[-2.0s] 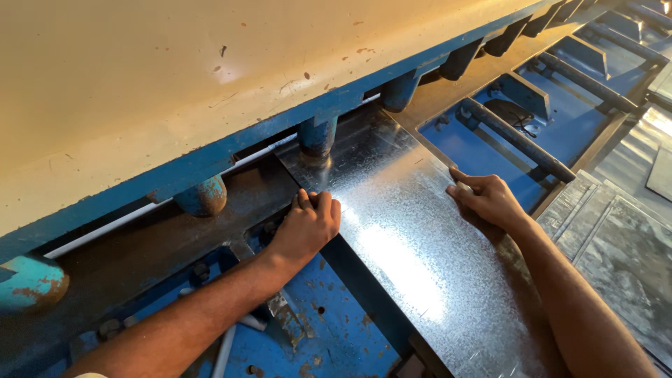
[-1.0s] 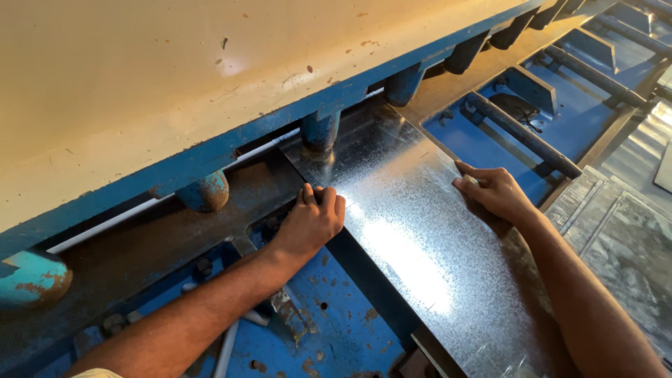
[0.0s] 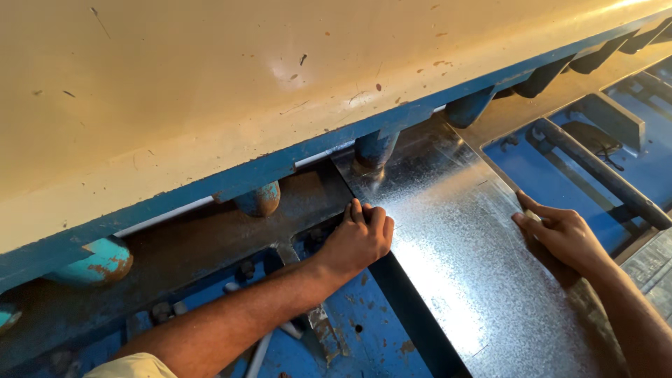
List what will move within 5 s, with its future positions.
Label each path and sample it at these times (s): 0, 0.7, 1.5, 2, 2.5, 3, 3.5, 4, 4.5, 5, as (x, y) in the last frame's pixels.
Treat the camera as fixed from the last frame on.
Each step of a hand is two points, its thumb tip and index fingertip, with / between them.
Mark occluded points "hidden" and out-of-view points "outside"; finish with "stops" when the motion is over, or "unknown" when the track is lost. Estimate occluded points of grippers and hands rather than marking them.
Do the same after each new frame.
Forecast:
shiny galvanized metal sheet: (470, 252) (467, 247) (464, 251) (460, 244) (461, 247) (460, 248) (461, 247) (464, 239) stops

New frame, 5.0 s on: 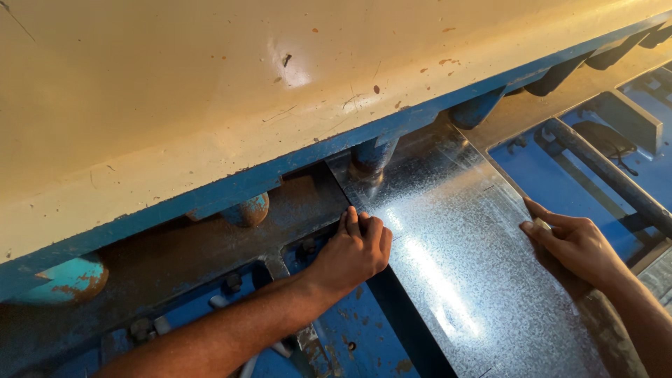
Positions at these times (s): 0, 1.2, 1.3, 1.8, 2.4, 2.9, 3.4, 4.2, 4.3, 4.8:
shiny galvanized metal sheet: (469, 256) (470, 265) (470, 267) (468, 267) (472, 274) (483, 281) (482, 286) (495, 302) (493, 301) (468, 275)
left hand: (364, 223)/(365, 224) (361, 222)/(363, 223) (362, 223)/(364, 221) (361, 217)/(363, 220) (364, 219)/(363, 225) (363, 222)/(364, 225) (365, 236)/(371, 218) (383, 258)/(389, 242) (379, 255)/(388, 238) (363, 233)/(366, 202)
right hand: (525, 227)/(531, 204) (519, 229)/(524, 202) (523, 229)/(524, 203) (522, 229)/(520, 204) (519, 230)/(518, 203) (603, 285)/(624, 241) outside outside outside outside/(552, 325)

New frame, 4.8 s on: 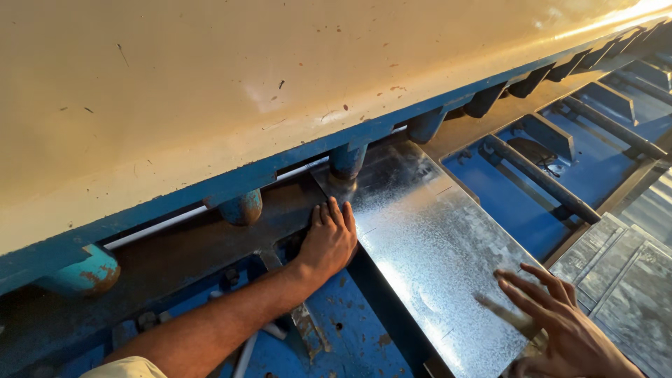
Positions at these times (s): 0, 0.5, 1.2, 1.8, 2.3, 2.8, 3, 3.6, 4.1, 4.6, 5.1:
shiny galvanized metal sheet: (433, 252) (424, 252) (425, 245) (424, 244) (426, 238) (427, 238) (427, 238) (428, 241) (429, 234) (423, 237) (429, 250)
right hand: (514, 358)/(501, 285) (464, 204)/(466, 188) (463, 199)/(463, 186) (462, 198)/(461, 185) (464, 200)/(464, 187) (463, 199)/(462, 185) (462, 199)/(461, 185) (464, 198)/(463, 185) (461, 198)/(461, 183) (461, 198)/(465, 180) (465, 192)/(474, 171)

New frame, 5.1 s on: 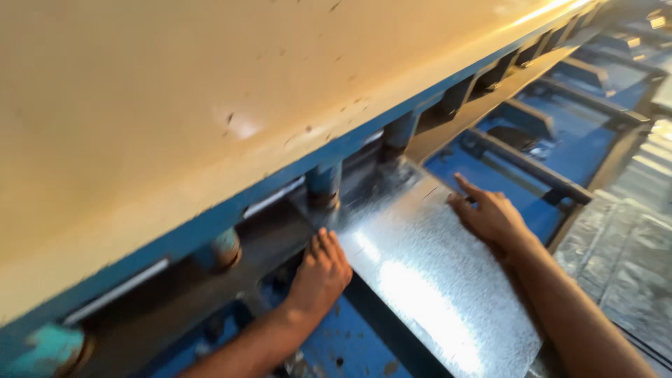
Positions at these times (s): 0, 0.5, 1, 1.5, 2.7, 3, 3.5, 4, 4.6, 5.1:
shiny galvanized metal sheet: (422, 262) (425, 255) (415, 250) (376, 219) stops
right hand: (451, 197)/(457, 174) (483, 236)/(471, 200) (522, 336)/(485, 255) (437, 258)/(425, 201) (432, 252)/(428, 198) stops

